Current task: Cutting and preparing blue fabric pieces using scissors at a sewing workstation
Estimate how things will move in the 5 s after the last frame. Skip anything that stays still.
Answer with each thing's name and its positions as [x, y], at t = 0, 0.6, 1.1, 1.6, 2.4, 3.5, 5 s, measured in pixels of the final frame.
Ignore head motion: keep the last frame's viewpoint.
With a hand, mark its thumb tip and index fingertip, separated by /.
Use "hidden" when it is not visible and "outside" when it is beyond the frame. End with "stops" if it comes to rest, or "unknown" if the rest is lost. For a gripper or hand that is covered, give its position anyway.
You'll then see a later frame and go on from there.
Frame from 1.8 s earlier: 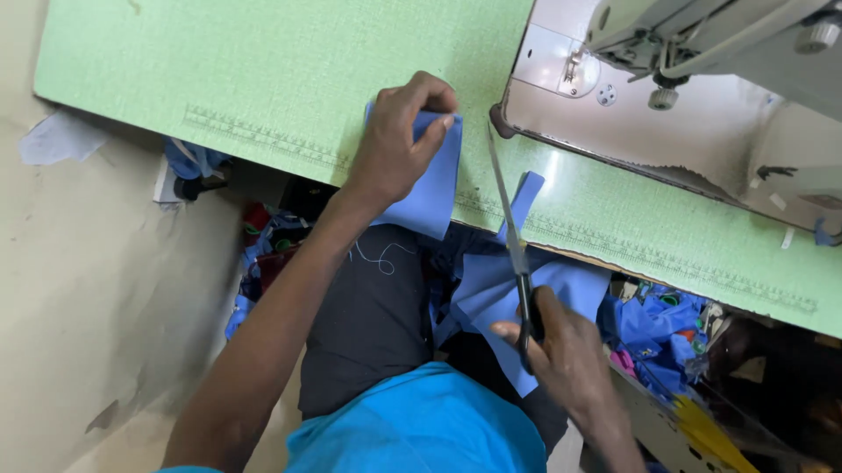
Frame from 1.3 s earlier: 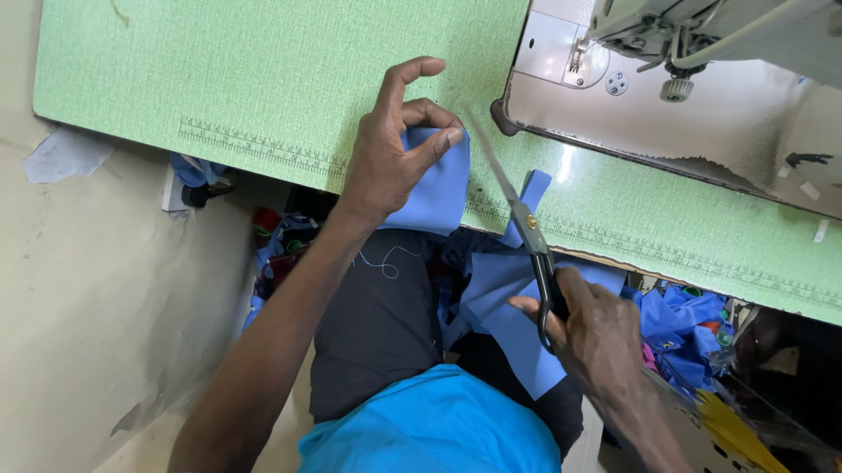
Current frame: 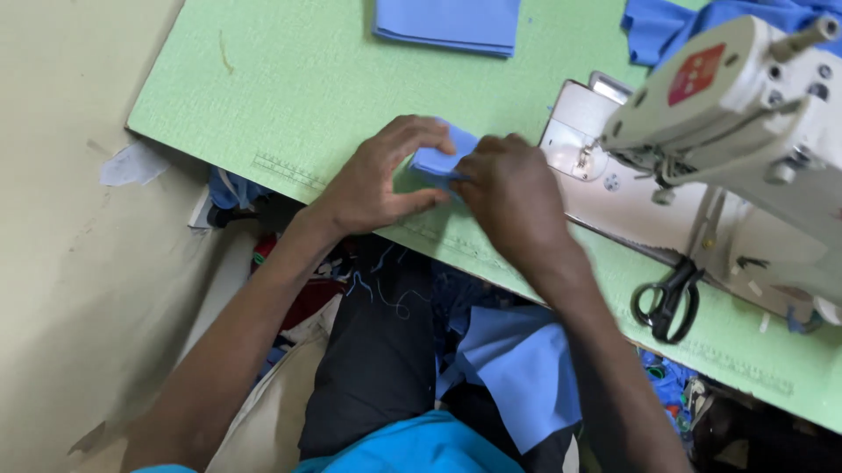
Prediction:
blue fabric piece: [445, 151] outside [458, 7] hidden hidden hidden hidden
blue fabric piece: [520, 368] [520, 368] [520, 368] [520, 368] [554, 390] [460, 265] [456, 195]
left hand: [446, 196]/[445, 166] outside outside unknown
right hand: [461, 185]/[461, 184] outside/[528, 5] [528, 22]/[540, 20] [578, 347]/[580, 343] [585, 434]/[574, 424] [487, 358]/[494, 339] [474, 269]/[489, 285]

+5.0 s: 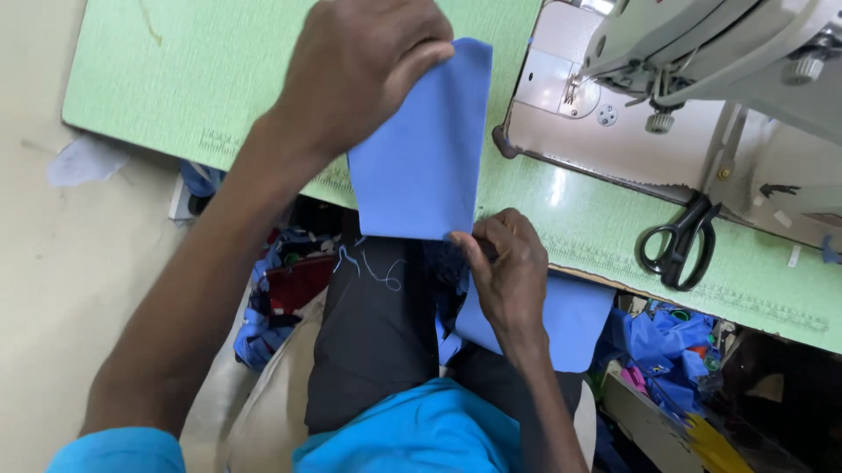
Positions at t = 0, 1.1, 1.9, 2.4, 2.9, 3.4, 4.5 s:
black-handled scissors: [704, 204] [704, 204] [704, 204] [704, 198] [667, 239] [476, 348] [440, 306]
blue fabric piece: [424, 151] [424, 144] [482, 145] [495, 149] [483, 168] [486, 169] [480, 164]
left hand: [456, 57]/[441, 53] [479, 153]/[494, 83] [443, 125]/[436, 64] [417, 223]/[426, 191] [420, 226]/[415, 223] [416, 223]/[413, 219] [408, 218]/[406, 238]
right hand: [454, 232]/[474, 247] [407, 256]/[443, 194] [502, 246]/[510, 210] [669, 262]/[690, 264] [630, 297]/[636, 300] [478, 420]/[458, 427] [424, 379]/[428, 375]

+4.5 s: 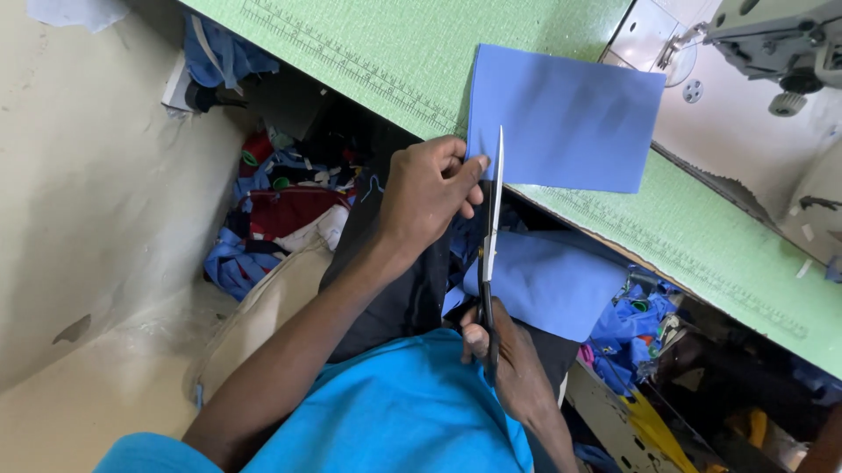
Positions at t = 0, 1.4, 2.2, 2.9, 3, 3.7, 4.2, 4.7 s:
black-handled scissors: [488, 260] [496, 181] [545, 307] [518, 272] [517, 261] [527, 232] [520, 232] [517, 209]
blue fabric piece: [563, 118] [562, 116] [519, 74] [504, 96] [503, 95] [505, 105] [498, 132] [489, 143]
left hand: [487, 159]/[477, 181] [480, 166]/[458, 186] [510, 108]/[512, 27] [510, 141]/[510, 58] [509, 140]/[509, 58] [546, 63]/outside [525, 99]/[536, 28] [516, 123]/[529, 49]
right hand: [469, 329]/[458, 326] [481, 235]/[484, 275] [520, 358]/[503, 368] [496, 330]/[473, 332] [495, 323]/[475, 324] [507, 292]/[490, 308] [491, 294]/[481, 316] [485, 271]/[480, 294]

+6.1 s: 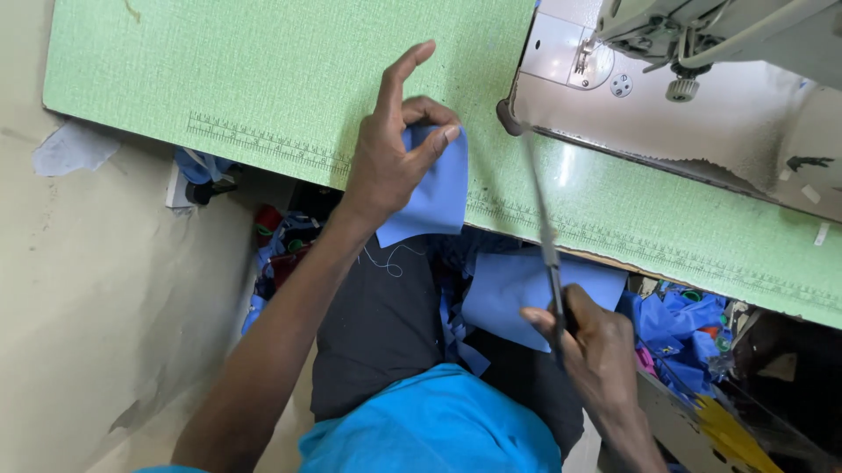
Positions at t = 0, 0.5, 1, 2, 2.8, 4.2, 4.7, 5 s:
black-handled scissors: [550, 252] [752, 184] stops
blue fabric piece: [429, 188] [425, 63] [405, 98] hidden hidden hidden hidden hidden
blue fabric piece: [526, 296] [526, 296] [526, 296] [526, 296] [550, 311] [470, 260] [462, 247] [454, 255]
left hand: [457, 122]/[425, 41] [404, 129]/[406, 98] [413, 151]/[410, 94] [328, 108]/[320, 96] [492, 294]/[497, 289] unknown
right hand: [534, 314]/[562, 327] [676, 242]/[718, 226] [435, 118]/[431, 103] [586, 275]/[582, 280] [585, 331]/[593, 325] [490, 371]/[491, 320] [493, 398]/[495, 338] [483, 329]/[528, 287]

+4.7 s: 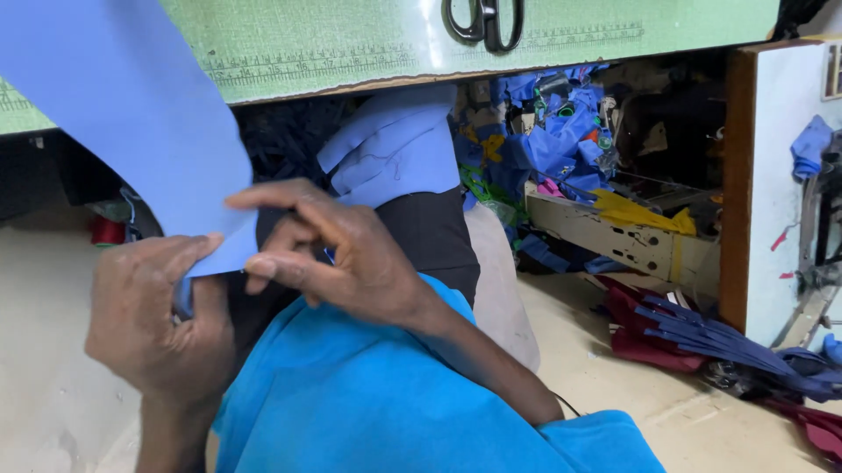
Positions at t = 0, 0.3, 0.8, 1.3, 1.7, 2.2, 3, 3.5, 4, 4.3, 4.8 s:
blue fabric piece: [138, 112] [144, 128] outside [53, 18] [64, 18] [90, 55] [110, 0] outside [80, 10] [85, 3] outside
left hand: [194, 246]/[219, 242] [210, 278]/[230, 263] [44, 112]/[26, 81] outside outside outside [48, 45]/outside [21, 27]/outside outside outside [28, 89]/outside
right hand: [256, 262]/[237, 200] [272, 207]/[254, 127] [200, 160]/[199, 151] [170, 86]/[187, 68] [167, 75]/[192, 70] [184, 95]/[189, 27] [279, 56]/[227, 14] [290, 37]/[234, 24] [248, 29]/[211, 46] [255, 41]/[220, 50] [241, 41]/[212, 56]

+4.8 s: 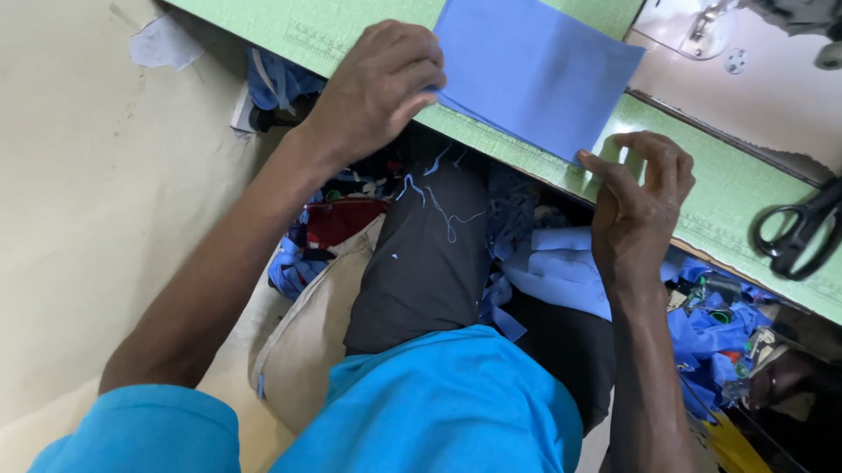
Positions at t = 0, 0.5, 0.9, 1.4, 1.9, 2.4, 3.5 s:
black-handled scissors: [813, 217] [813, 217] [790, 211] [526, 287] [521, 254] [517, 248] [560, 196]
blue fabric piece: [533, 76] [602, 96] [594, 105] [583, 111] [584, 107] [575, 107] [582, 110]
left hand: [438, 102]/[440, 82] [515, 127]/[514, 133] [502, 171]/[510, 147] [500, 176]/[495, 169] [509, 160]/[499, 183] [507, 161]/[490, 185] [526, 258]/[508, 267]
right hand: [605, 160]/[580, 158] [758, 199]/[756, 186] [733, 271]/[744, 276] [524, 356]/[501, 360] [506, 325]/[501, 331] [505, 310]/[506, 331] [540, 283]/[534, 304]

